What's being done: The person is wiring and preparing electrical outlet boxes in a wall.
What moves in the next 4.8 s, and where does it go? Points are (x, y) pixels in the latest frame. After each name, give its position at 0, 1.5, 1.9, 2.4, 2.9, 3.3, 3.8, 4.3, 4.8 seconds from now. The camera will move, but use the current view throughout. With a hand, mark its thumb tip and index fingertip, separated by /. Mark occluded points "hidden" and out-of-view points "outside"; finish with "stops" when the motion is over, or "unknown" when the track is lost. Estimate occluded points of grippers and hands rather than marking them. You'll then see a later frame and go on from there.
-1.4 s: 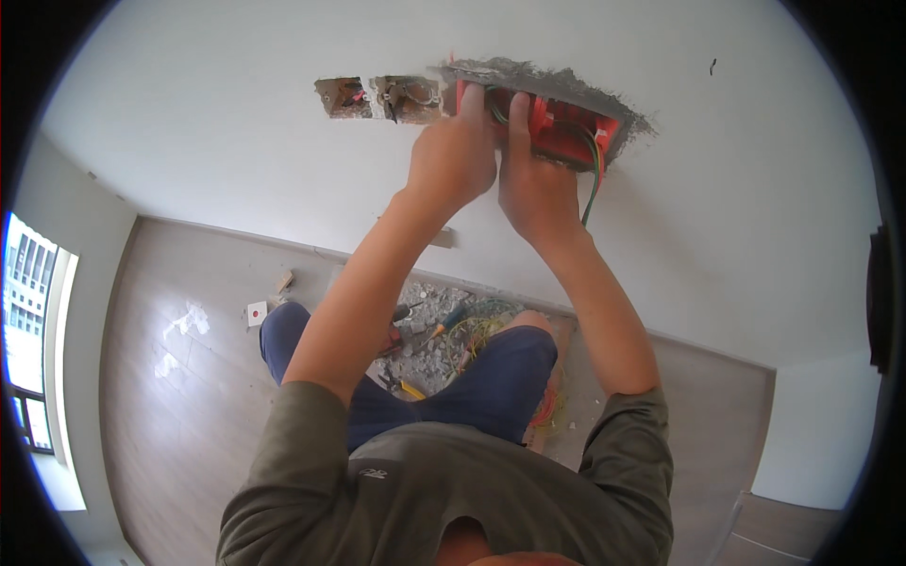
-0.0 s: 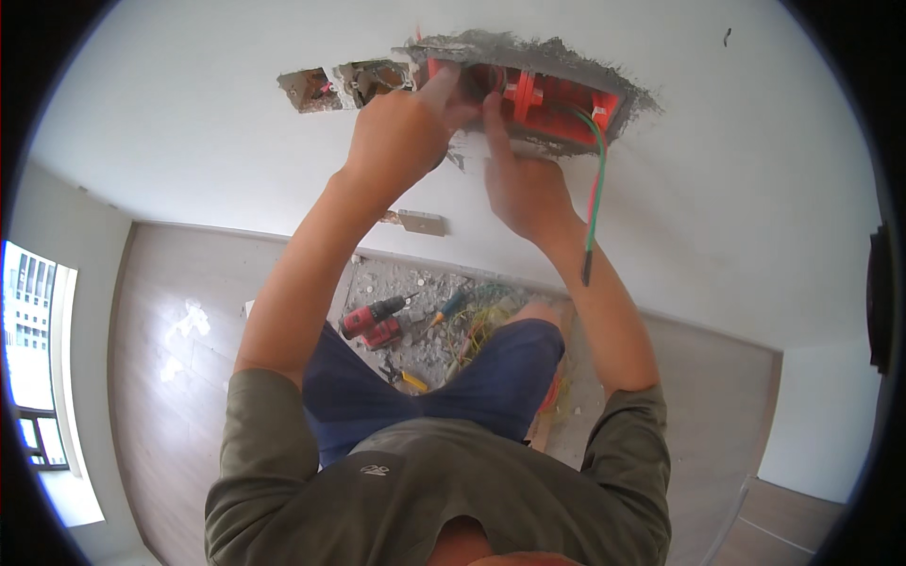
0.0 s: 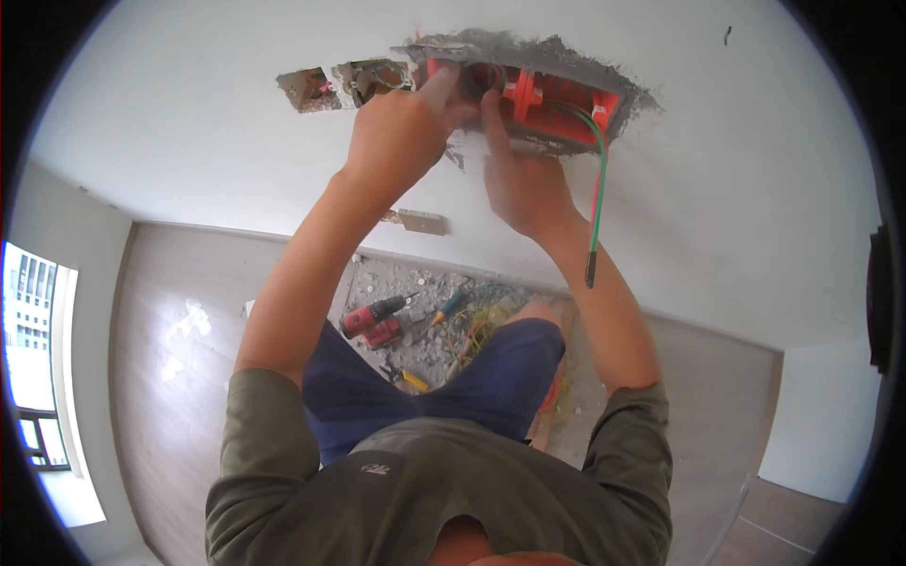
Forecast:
green and red wire bundle with taped end: (603, 153) (603, 153) (603, 153) (603, 153) (603, 153) (603, 153) (603, 153) (591, 131) (563, 94)
left hand: (465, 110)/(448, 70) (459, 121)/(460, 61) (449, 130)/(458, 76) (455, 126)/(466, 67) (466, 122)/(462, 66) (486, 111)/(476, 70) (456, 113)/(470, 64) (453, 121)/(462, 61) (445, 123)/(458, 66)
right hand: (493, 162)/(496, 96) (505, 142)/(507, 82) (503, 139)/(519, 72) (491, 154)/(515, 85) (468, 162)/(513, 103) (473, 148)/(504, 90) (504, 145)/(502, 83) (600, 166)/(565, 148) (547, 133)/(552, 134)

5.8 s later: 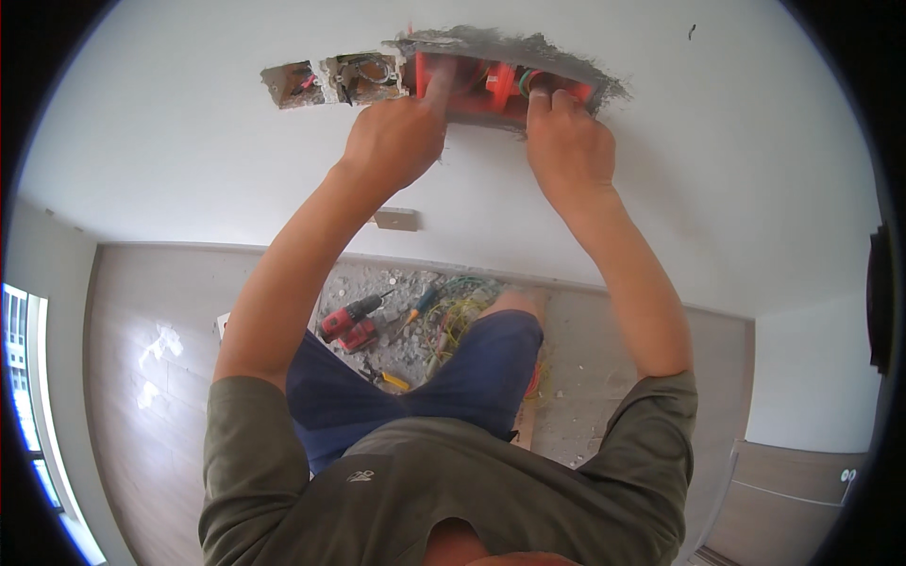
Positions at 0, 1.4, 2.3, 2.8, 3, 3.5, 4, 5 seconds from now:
green and red wire bundle with taped end: (529, 79) (545, 100) (536, 103) (537, 83) (535, 81) (535, 80) (535, 79) (543, 98)
right hand: (545, 119)/(543, 97) (558, 134)/(563, 129) (561, 145)/(571, 135) (558, 115)/(558, 105) (554, 127)/(552, 118) (544, 125)/(542, 113) (523, 120)/(532, 76) (523, 161)/(538, 117)

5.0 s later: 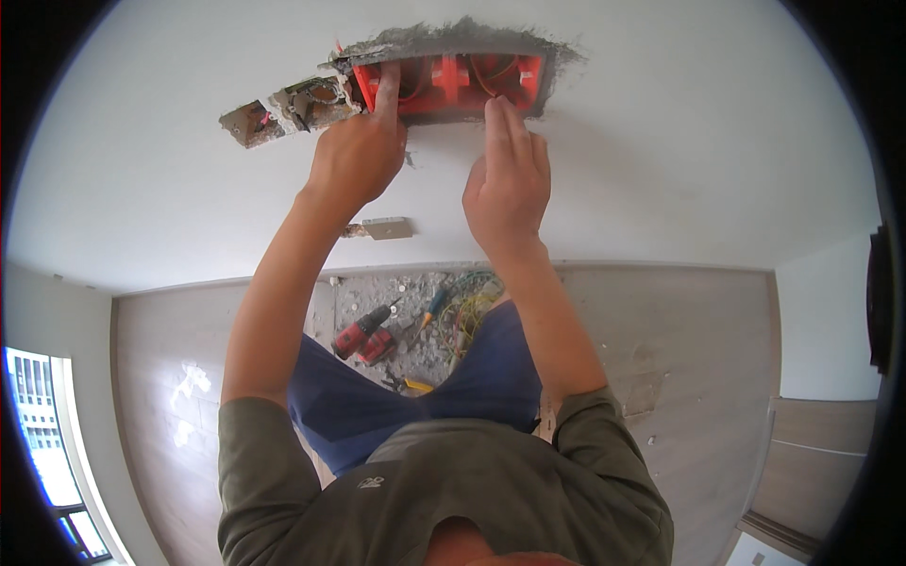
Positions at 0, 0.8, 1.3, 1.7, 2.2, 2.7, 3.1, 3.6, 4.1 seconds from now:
left hand: (393, 129)/(382, 70) (391, 125)/(380, 63) (390, 129)/(382, 67) (392, 129)/(381, 65) (393, 130)/(381, 68) (392, 127)/(382, 65) (387, 127)/(378, 66) (435, 149)/(446, 85) (463, 135)/(470, 61)
right hand: (491, 149)/(493, 101) (478, 139)/(499, 83) (496, 139)/(504, 90) (506, 127)/(506, 88) (504, 119)/(499, 80) (519, 130)/(502, 90) (514, 135)/(501, 89) (510, 144)/(493, 102) (513, 145)/(499, 104)

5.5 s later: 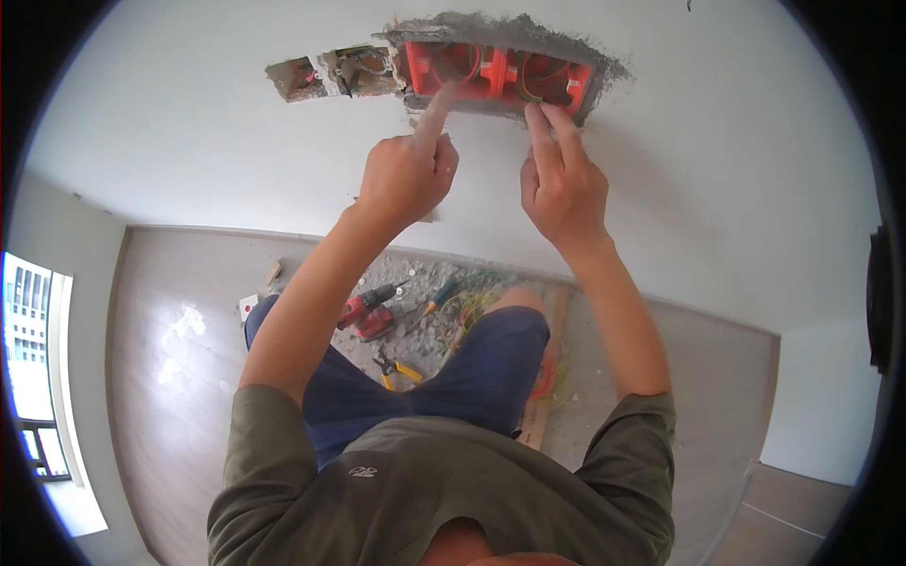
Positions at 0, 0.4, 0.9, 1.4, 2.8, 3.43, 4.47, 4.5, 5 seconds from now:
roll of black electrical tape: hidden hidden (359, 278) (295, 304) (188, 515) (213, 525) (224, 512) stops
left hand: (436, 142)/(445, 87) (413, 217)/(423, 168) (357, 253)/(360, 218) (309, 269)/(319, 256) (193, 503)/(197, 490) (218, 510)/(225, 498) (232, 497)/(240, 486) stops
right hand: (539, 156)/(534, 109) (536, 145)/(533, 99) (541, 144)/(537, 99) (478, 324)/(474, 307) (388, 98)/(393, 97) (397, 75)/(406, 70) (410, 88)/(409, 82) (409, 87)/(408, 80) (369, 77)/(374, 65)

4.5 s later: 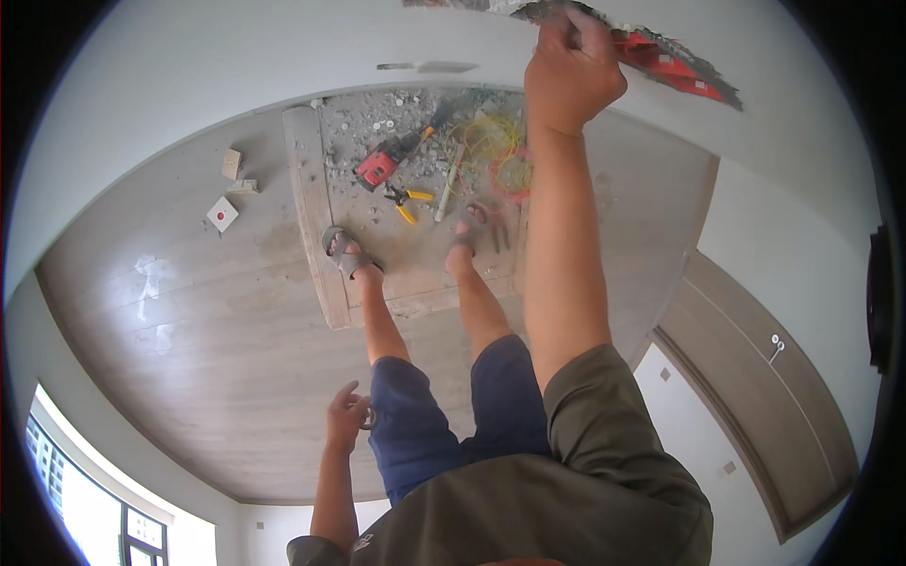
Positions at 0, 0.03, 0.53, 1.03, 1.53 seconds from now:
right hand: (566, 15)/(566, 8) (567, 16)/(569, 9) (546, 5)/outside outside (507, 116)/(508, 96)

